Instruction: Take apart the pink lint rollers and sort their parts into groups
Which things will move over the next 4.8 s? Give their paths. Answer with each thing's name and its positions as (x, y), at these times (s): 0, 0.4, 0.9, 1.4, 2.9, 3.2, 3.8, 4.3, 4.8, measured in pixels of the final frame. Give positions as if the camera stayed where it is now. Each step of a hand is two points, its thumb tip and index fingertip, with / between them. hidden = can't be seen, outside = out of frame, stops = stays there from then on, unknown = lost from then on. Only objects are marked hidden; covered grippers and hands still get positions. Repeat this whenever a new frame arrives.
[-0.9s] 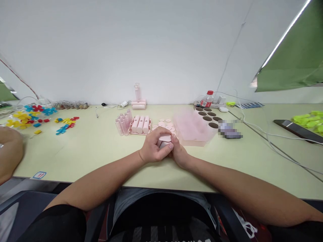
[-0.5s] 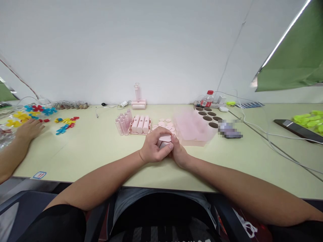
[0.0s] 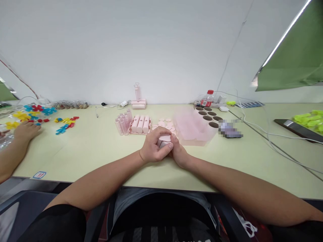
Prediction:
pink lint roller head with white roll: (165, 141) (164, 143) (164, 136) (163, 135) (156, 142) (156, 142) (156, 142) (159, 141) (159, 141)
translucent pink roller handle: hidden hidden hidden hidden (122, 124) (122, 125) (119, 129) (152, 150) (165, 154)
left hand: (187, 145)/(188, 135) (182, 138)/(184, 131) (173, 124)/(176, 119) (172, 127)/(170, 123) (133, 120)/(132, 120) (134, 123)/(131, 122) (130, 125)/(127, 124) (154, 141)/(150, 142) (130, 126)/(130, 127)
right hand: (186, 133)/(170, 136) (187, 130)/(171, 140) (176, 140)/(179, 136) (180, 135)/(183, 130) (176, 145)/(174, 144) (176, 145)/(174, 144) (176, 145)/(174, 144) (171, 163)/(165, 141) (174, 162)/(171, 151)

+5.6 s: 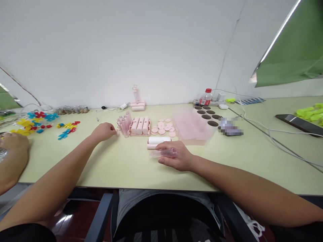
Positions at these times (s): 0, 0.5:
translucent pink roller handle: (163, 153) (167, 143)
left hand: (132, 133)/(130, 134) (155, 138)/(145, 145)
right hand: (174, 160)/(171, 151) (175, 148)/(178, 145)

